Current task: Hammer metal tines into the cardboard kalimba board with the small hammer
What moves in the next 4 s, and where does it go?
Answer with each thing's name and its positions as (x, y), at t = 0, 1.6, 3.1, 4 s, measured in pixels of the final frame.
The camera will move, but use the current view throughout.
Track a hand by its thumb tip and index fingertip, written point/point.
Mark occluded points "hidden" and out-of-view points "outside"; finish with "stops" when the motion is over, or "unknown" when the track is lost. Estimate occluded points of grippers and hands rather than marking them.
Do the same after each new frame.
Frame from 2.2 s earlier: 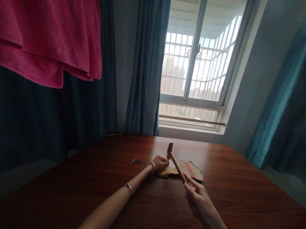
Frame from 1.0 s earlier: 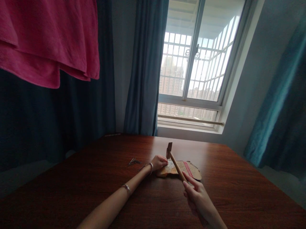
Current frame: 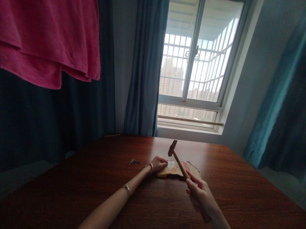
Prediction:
small hammer with wooden handle: (180, 165) (204, 174) (208, 179) (208, 179)
thin metal nail: hidden hidden (133, 161) (165, 155)
left hand: (168, 164)/(168, 165) (167, 175)/(169, 156) (131, 163)/(132, 163) (165, 156)/(165, 157)
right hand: (188, 178)/(185, 170) (212, 186)/(211, 184) (189, 165)/(187, 165) (179, 162)/(175, 161)

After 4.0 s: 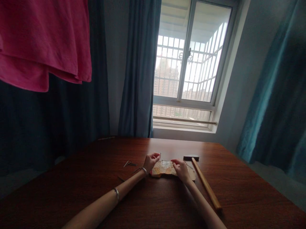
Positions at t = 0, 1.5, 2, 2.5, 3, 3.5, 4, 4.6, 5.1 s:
small hammer with wooden handle: (202, 177) (202, 177) (202, 177) (202, 177) (202, 177) (201, 176) (185, 164) (174, 162) (174, 166)
thin metal nail: (160, 156) (163, 163) stops
left hand: (160, 157)/(161, 158) (162, 162)/(163, 162) (163, 162)/(163, 163) (165, 162)/(164, 161) (164, 161)/(164, 162) stops
right hand: (173, 162)/(170, 161) (166, 160)/(163, 161) (165, 162)/(162, 161) (166, 163)/(163, 163) (175, 159)/(172, 157) (204, 182)/(207, 184) (192, 172)/(189, 168) (182, 173)/(180, 165) (182, 176)/(181, 169)

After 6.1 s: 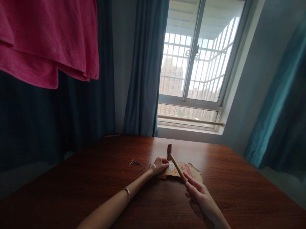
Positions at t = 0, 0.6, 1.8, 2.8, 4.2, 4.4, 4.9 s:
small hammer with wooden handle: (178, 169) (206, 174) (216, 181) stops
thin metal nail: (141, 170) (141, 170) hidden (142, 170) (170, 158) (170, 159) (173, 162)
left hand: (169, 164)/(168, 165) (169, 165)/(169, 164) (167, 165)/(169, 164) (140, 170)/(142, 171) (172, 156)/(171, 155) (174, 158)/(172, 157) (173, 161)/(172, 161)
right hand: (187, 181)/(184, 172) (209, 188)/(210, 178) (223, 197)/(223, 193) (222, 196)/(224, 191) stops

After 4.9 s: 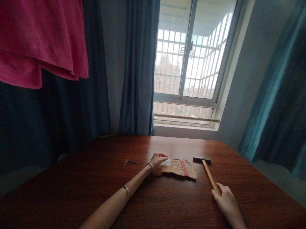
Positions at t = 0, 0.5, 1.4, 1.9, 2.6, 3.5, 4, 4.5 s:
small hammer with wooden handle: (210, 176) (210, 177) (211, 181) (211, 181) (211, 181) (210, 177) (187, 167) (176, 163)
right hand: (215, 189)/(216, 184) (215, 190)/(216, 185) (166, 159)/(166, 160) (167, 159)/(165, 160) (167, 160)/(165, 161) (213, 187)/(216, 193) (196, 179)/(193, 172) (183, 174)/(182, 165)

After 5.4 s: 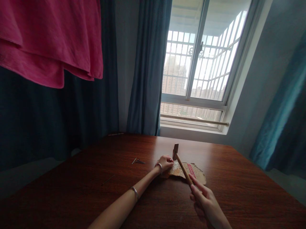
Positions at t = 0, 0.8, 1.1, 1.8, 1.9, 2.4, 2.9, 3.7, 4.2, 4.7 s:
small hammer with wooden handle: (184, 170) (188, 171) (203, 175) (216, 180) (215, 180) (216, 181) (221, 188) stops
thin metal nail: (109, 179) (109, 179) (109, 179) (109, 179) (109, 179) hidden hidden hidden (116, 174) (156, 169)
left hand: (174, 163)/(173, 164) (174, 163)/(173, 164) (174, 163)/(173, 164) (174, 163)/(173, 164) (174, 162)/(174, 164) (173, 163)/(173, 164) (172, 165)/(174, 163) (117, 168)/(117, 169) (112, 176)/(113, 177) (153, 171)/(153, 173)
right hand: (193, 183)/(190, 175) (197, 186)/(194, 176) (209, 194)/(208, 184) (224, 196)/(223, 192) (224, 196)/(223, 192) (220, 190)/(220, 183) (185, 169)/(182, 167) (185, 169)/(183, 168) (185, 170)/(183, 168) (173, 172)/(171, 176)

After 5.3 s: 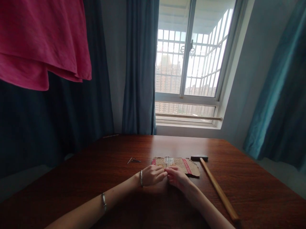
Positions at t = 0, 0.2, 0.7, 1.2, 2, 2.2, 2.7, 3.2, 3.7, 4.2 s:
small hammer with wooden handle: (213, 179) (213, 179) (213, 179) (213, 179) (213, 179) (213, 179) (210, 176) (206, 168) (180, 158) (177, 163)
thin metal nail: (165, 169) (172, 157) (170, 159) stops
left hand: (162, 177)/(166, 176) (161, 166)/(167, 159) unknown
right hand: (167, 169)/(166, 171) (173, 157)/(171, 158) (172, 156)/(170, 156) (171, 157)/(170, 158) (172, 160)/(170, 161) (171, 160)/(170, 159) (216, 182)/(224, 178) (213, 181)/(213, 176) (191, 175)/(190, 166) (188, 179)/(187, 170)

